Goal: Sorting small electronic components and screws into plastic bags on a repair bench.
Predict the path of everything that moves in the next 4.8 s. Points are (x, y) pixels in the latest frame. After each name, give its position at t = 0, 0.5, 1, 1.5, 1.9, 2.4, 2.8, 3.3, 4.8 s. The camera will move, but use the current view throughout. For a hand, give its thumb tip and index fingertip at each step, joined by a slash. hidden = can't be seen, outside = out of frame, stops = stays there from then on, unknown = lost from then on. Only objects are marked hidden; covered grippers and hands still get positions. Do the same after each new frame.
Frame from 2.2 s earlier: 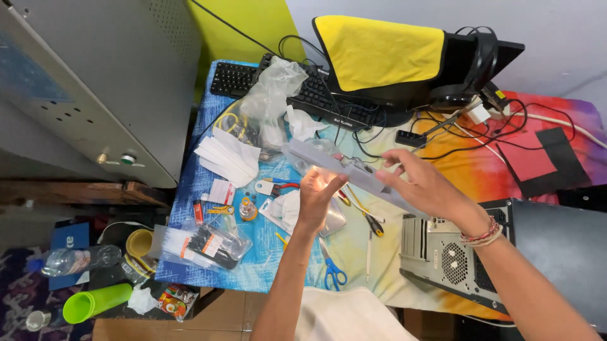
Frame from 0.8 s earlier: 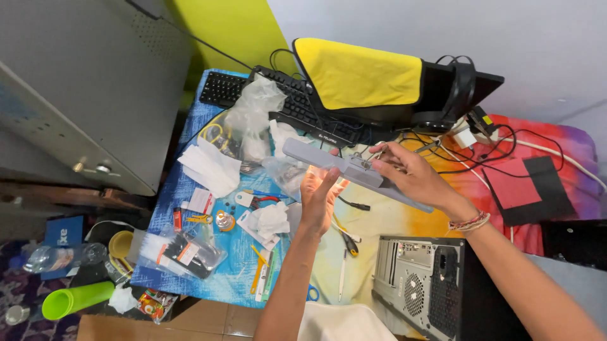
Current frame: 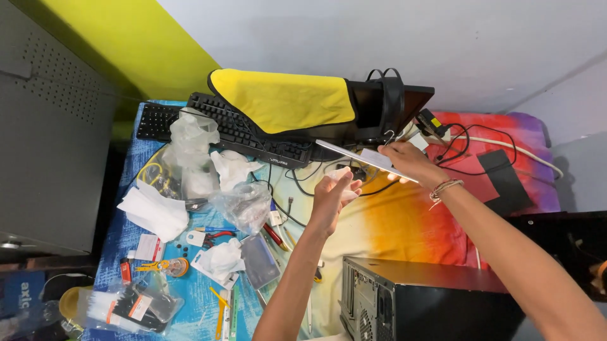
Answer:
small empty clear plastic bag: (340, 177) (333, 183) (328, 200) (311, 230) (246, 251) (196, 282) (192, 296) (169, 300) (169, 300)
left hand: (351, 173)/(347, 172) (345, 177)/(344, 176) (337, 195)/(334, 196) (316, 228)/(313, 227) (260, 260)/(259, 253) (198, 288)/(198, 285) (196, 310)/(191, 308) (202, 310)/(192, 307) (190, 314)/(183, 311)
right hand: (376, 149)/(377, 155) (370, 160)/(378, 158) (370, 173)/(391, 161) (313, 231)/(320, 214) (258, 246)/(271, 241) (201, 278)/(202, 271) (206, 285)/(206, 274) (187, 301)/(191, 280) (195, 303)/(195, 301)

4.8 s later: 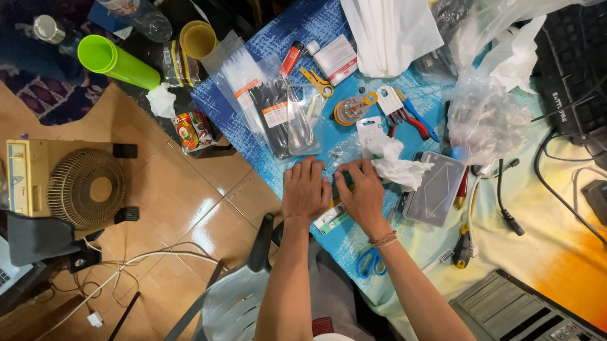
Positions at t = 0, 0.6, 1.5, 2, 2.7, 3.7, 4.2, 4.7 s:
bags of black and white cable ties: (272, 109) (272, 109) (272, 109) (272, 109) (272, 109) (272, 109) (265, 102) (239, 94)
clear plastic lid: hidden hidden hidden hidden (310, 140) (318, 132) (333, 139) (316, 112)
left hand: (326, 178)/(322, 168) (327, 177)/(321, 167) (326, 182)/(320, 162) (322, 180)/(318, 162) (311, 172)/(303, 168) (302, 173)/(297, 150) (300, 171)/(290, 148) (275, 162)/(256, 140)
right hand: (338, 172)/(339, 170) (337, 164)/(339, 165) (328, 172)/(329, 168) (319, 163)/(322, 164) (311, 158)/(300, 142) (339, 156)/(339, 135) (350, 165)/(350, 146) (340, 142)/(341, 122)

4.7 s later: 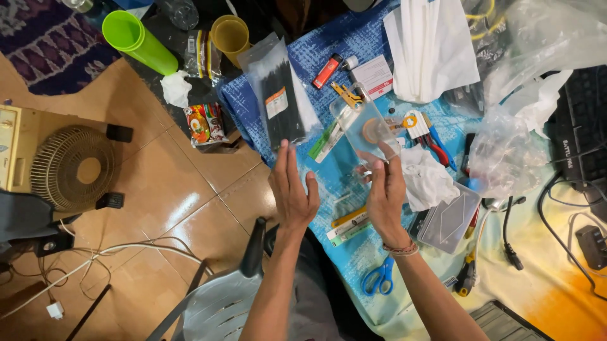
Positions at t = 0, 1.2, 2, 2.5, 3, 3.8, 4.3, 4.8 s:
bags of black and white cable ties: (279, 98) (242, 86) (250, 104) (285, 91) (283, 104) stops
small barcoded bag of screws: hidden (281, 77) (280, 77) (332, 74) (367, 125) (423, 170) (459, 224) (486, 269)
clear plastic lid: (366, 130) (335, 110) (334, 120) (333, 127) stops
left hand: (309, 171)/(293, 147) (258, 109)/(225, 84) (272, 126)/(233, 101) (305, 109)/(282, 92) (359, 122)/(344, 128) (431, 214)/(390, 167) (408, 233)/(407, 214) (436, 274)/(429, 242)
right hand: (381, 161)/(381, 141) (350, 143)/(351, 128) (287, 94)/(289, 93) (353, 84)/(351, 80) (379, 120)/(363, 119) (422, 172)/(398, 176) (448, 217)/(422, 205) (467, 246)/(442, 231)

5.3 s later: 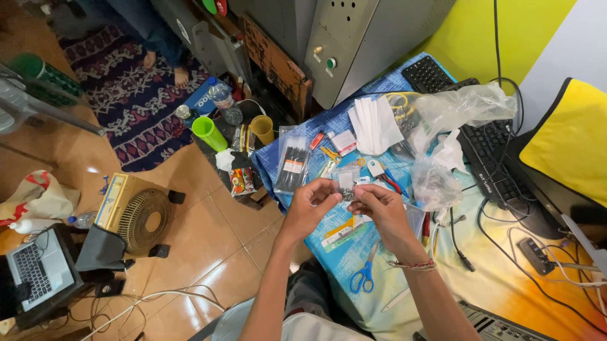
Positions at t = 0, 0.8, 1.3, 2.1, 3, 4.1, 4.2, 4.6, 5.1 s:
bags of black and white cable ties: (292, 161) (292, 161) (292, 161) (293, 158) (288, 143) (300, 147) (300, 148) (297, 153) (297, 153)
small barcoded bag of screws: (346, 182) (355, 190) (334, 176) (341, 182) (347, 188) (311, 162) stops
left hand: (340, 196)/(340, 187) (345, 203)/(340, 188) (324, 173)/(324, 169) (302, 177)/(277, 163) (289, 163)/(270, 146) (295, 163)/(293, 150) (302, 170)/(303, 162) (339, 180)/(342, 181) (403, 210)/(420, 176)
right hand: (356, 191)/(350, 189) (351, 190)/(345, 191) (329, 167)/(327, 167) (334, 170)/(333, 171) (342, 178)/(340, 178) (323, 171)/(324, 172) (327, 174)/(327, 177) (345, 178)/(338, 186) (418, 176)/(386, 161)

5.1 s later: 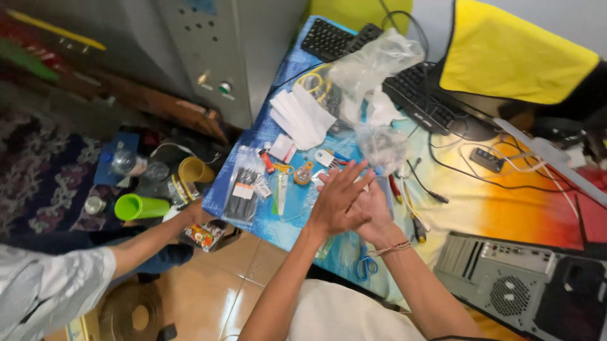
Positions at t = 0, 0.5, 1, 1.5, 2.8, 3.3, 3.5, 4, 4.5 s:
small barcoded bag of screws: (263, 188) (263, 188) (263, 188) (263, 188) (263, 188) (263, 188) (263, 187) (268, 206) (275, 204)
black computer tower: (536, 289) (536, 289) outside outside (519, 262) stops
left hand: (374, 217)/(372, 173) (501, 203)/(502, 195) outside outside (390, 208)/(396, 220) (282, 211)/(275, 205) (268, 196)/(256, 192) (268, 204)/(269, 200) (279, 206)/(276, 203)
right hand: (370, 169)/(333, 168) (496, 220)/(493, 186) outside outside (384, 216)/(379, 195) (301, 212)/(293, 198) (295, 210)/(288, 197) (278, 186)/(276, 191) (281, 200)/(277, 197)

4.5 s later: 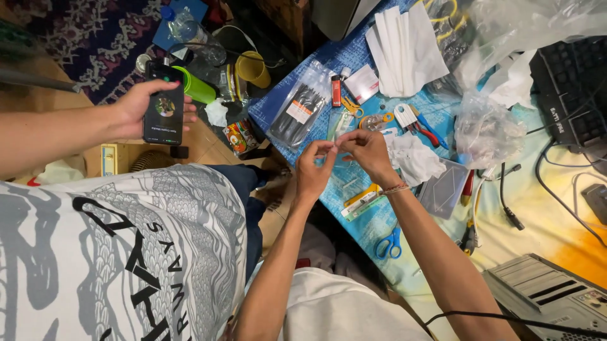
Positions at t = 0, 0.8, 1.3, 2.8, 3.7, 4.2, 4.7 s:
small barcoded bag of screws: (333, 147) (336, 156) (341, 159) (367, 167) (392, 178) (446, 196) (496, 217)
left hand: (335, 150)/(333, 146) (334, 152)/(334, 149) (335, 157)/(339, 153) (362, 164)/(358, 171) (396, 188)/(397, 165) (439, 201)/(456, 185) (470, 224)/(487, 180)
right hand: (340, 144)/(337, 139) (338, 156)/(333, 147) (339, 157)/(338, 152) (368, 165)/(368, 168) (402, 179)/(399, 178) (452, 198)/(461, 186) (509, 226)/(505, 214)

